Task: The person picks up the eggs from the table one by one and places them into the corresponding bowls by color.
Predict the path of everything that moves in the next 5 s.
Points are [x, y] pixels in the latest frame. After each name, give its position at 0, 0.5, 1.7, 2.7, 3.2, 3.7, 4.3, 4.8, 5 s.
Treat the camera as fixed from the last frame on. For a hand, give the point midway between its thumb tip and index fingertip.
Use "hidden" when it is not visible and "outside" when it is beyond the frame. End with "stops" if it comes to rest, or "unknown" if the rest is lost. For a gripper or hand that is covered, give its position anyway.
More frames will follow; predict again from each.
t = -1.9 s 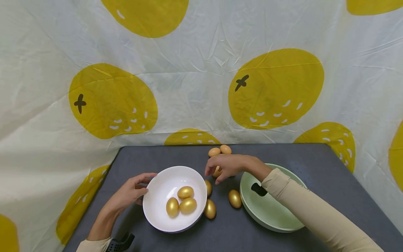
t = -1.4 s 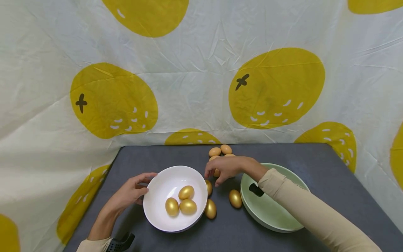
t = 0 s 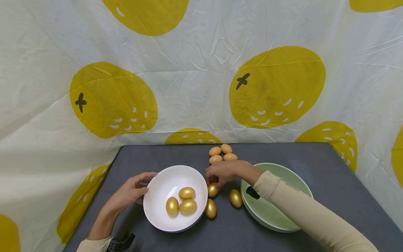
golden egg: [213, 190] [213, 190] [216, 184] [216, 182] [213, 181] [210, 182] [205, 185] [201, 189] [199, 191]
right hand: [218, 190] [217, 193] [221, 186] [220, 184] [217, 183] [213, 185] [208, 188] [204, 191] [203, 192]

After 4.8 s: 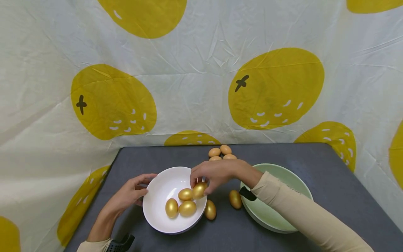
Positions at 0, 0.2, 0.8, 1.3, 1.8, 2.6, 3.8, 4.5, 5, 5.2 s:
golden egg: [200, 190] [198, 193] [197, 195] [197, 197] [188, 203] stops
golden egg: [210, 210] [210, 210] [210, 210] [210, 210] [210, 210] [210, 210] [216, 208] [219, 208] stops
right hand: [202, 193] [201, 194] [200, 197] [200, 199] [201, 194] [214, 195] [222, 205] [225, 209] stops

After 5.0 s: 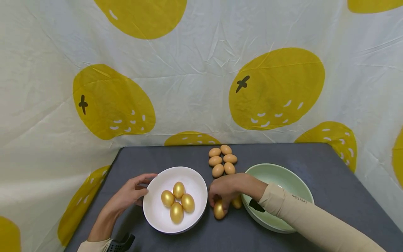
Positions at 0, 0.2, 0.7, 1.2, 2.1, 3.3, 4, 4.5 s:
golden egg: [220, 209] [219, 207] [219, 202] [220, 197] [216, 187] [202, 186] [198, 189] [197, 193]
right hand: [225, 212] [225, 210] [224, 206] [225, 203] [220, 193] [205, 190] [201, 194] [200, 197]

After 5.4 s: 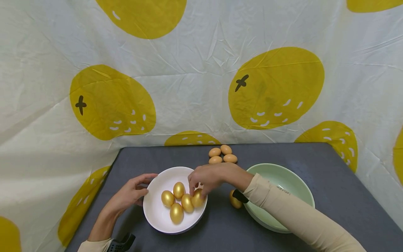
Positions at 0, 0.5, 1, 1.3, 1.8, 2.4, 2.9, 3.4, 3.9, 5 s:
golden egg: [236, 200] [236, 200] [236, 200] [236, 200] [235, 200] [227, 201] [226, 201] [223, 198] [223, 197] [216, 195]
right hand: [200, 199] [208, 191] [222, 194] [228, 197] [234, 198] [232, 202] [230, 204] [228, 202] [227, 202] [219, 198]

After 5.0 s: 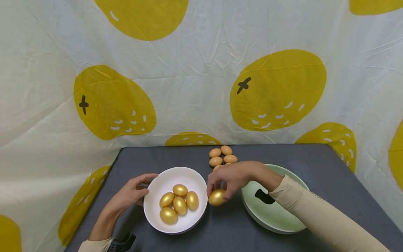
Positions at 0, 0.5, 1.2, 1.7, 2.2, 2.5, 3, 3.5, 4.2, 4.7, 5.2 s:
golden egg: [217, 197] [212, 194] [205, 191] [202, 193] [200, 197] [199, 198] [197, 201] [188, 218] stops
right hand: [221, 200] [216, 197] [208, 194] [204, 196] [203, 200] [202, 202] [202, 203] [201, 202] [212, 190] [232, 182] [257, 170]

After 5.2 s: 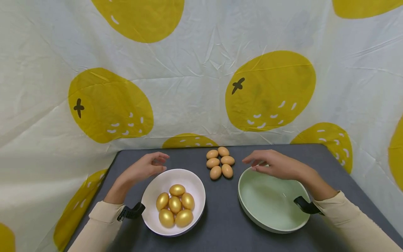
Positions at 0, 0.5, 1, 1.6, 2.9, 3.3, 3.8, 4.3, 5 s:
left hand: [172, 164] [185, 160] [199, 162] [211, 162] [222, 173] [221, 175] [219, 180] [215, 181] [218, 171]
right hand: [252, 168] [282, 164] [291, 178] stops

